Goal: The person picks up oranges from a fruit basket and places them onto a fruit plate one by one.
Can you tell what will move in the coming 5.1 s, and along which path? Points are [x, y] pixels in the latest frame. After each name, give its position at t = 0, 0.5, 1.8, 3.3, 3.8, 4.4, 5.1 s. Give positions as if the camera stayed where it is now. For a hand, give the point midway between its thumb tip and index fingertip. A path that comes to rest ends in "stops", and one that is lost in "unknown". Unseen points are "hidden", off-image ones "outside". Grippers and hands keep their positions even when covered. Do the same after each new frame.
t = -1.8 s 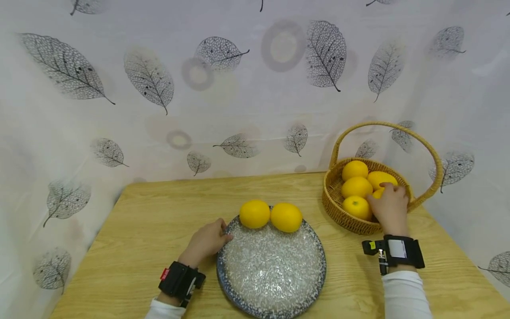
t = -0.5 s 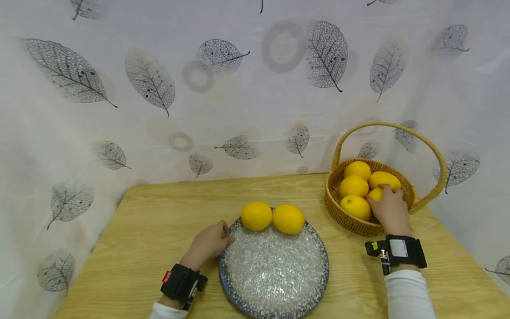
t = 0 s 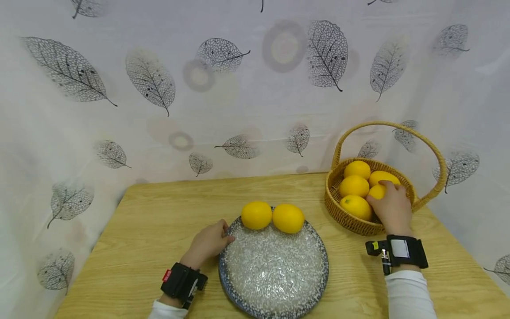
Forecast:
yellow-orange citrus fruit: [382, 196] [383, 191] [380, 183] [345, 182] [330, 184] [313, 189] [294, 197]
right hand: [375, 190] [377, 185] [375, 176] [338, 176] [322, 181] [305, 187] [285, 196]

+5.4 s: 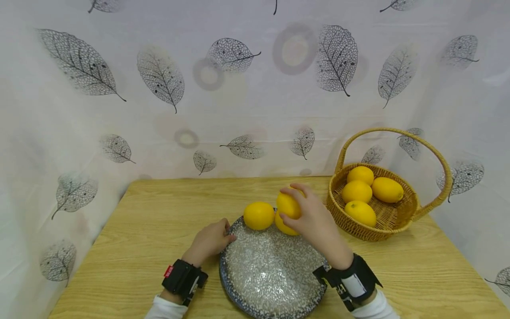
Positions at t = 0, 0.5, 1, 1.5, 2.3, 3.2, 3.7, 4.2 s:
yellow-orange citrus fruit: [290, 205] [277, 213] [263, 223] [249, 234] [242, 246] stops
right hand: [281, 203] [268, 211] [254, 223] [238, 236] [231, 249] stops

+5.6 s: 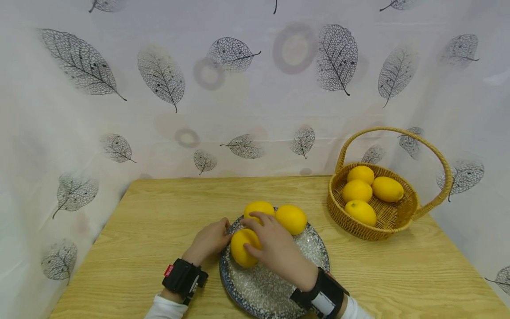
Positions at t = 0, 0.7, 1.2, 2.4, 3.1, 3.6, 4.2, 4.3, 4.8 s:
right hand: [242, 234] [254, 222] [272, 208] [312, 189] [338, 184] [347, 185] [347, 191] [347, 193] [349, 197]

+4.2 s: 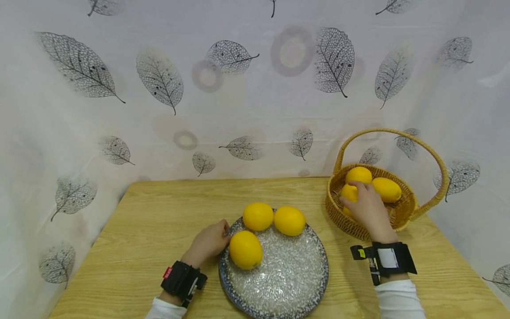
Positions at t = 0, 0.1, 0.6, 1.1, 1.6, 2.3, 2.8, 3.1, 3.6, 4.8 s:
yellow-orange citrus fruit: [359, 214] [359, 214] [359, 214] [358, 213] [358, 213] [358, 213] [359, 208] [360, 204] [361, 199] [350, 202]
right hand: [345, 192] [346, 193] [348, 198] [349, 205] [346, 205] [346, 205] [347, 202] [349, 196] [350, 191] [341, 195]

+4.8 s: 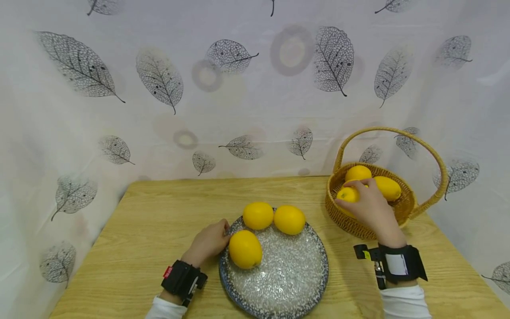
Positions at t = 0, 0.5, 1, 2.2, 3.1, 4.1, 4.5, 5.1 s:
yellow-orange citrus fruit: [350, 200] [347, 199] [340, 202] [328, 210] [303, 222] [282, 235] [279, 238] [275, 243]
right hand: [341, 194] [337, 193] [330, 197] [317, 207] [292, 221] [268, 239] [267, 242] [262, 247]

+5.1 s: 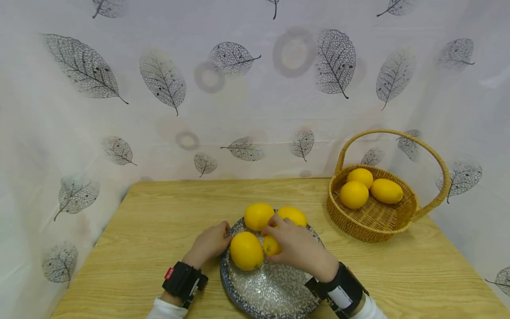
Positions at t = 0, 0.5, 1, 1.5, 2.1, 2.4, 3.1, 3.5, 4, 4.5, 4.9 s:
right hand: [264, 249] [260, 252] [260, 251] [261, 251] [264, 249] [265, 248] [265, 243] [267, 240] [270, 238] [275, 231] [283, 224]

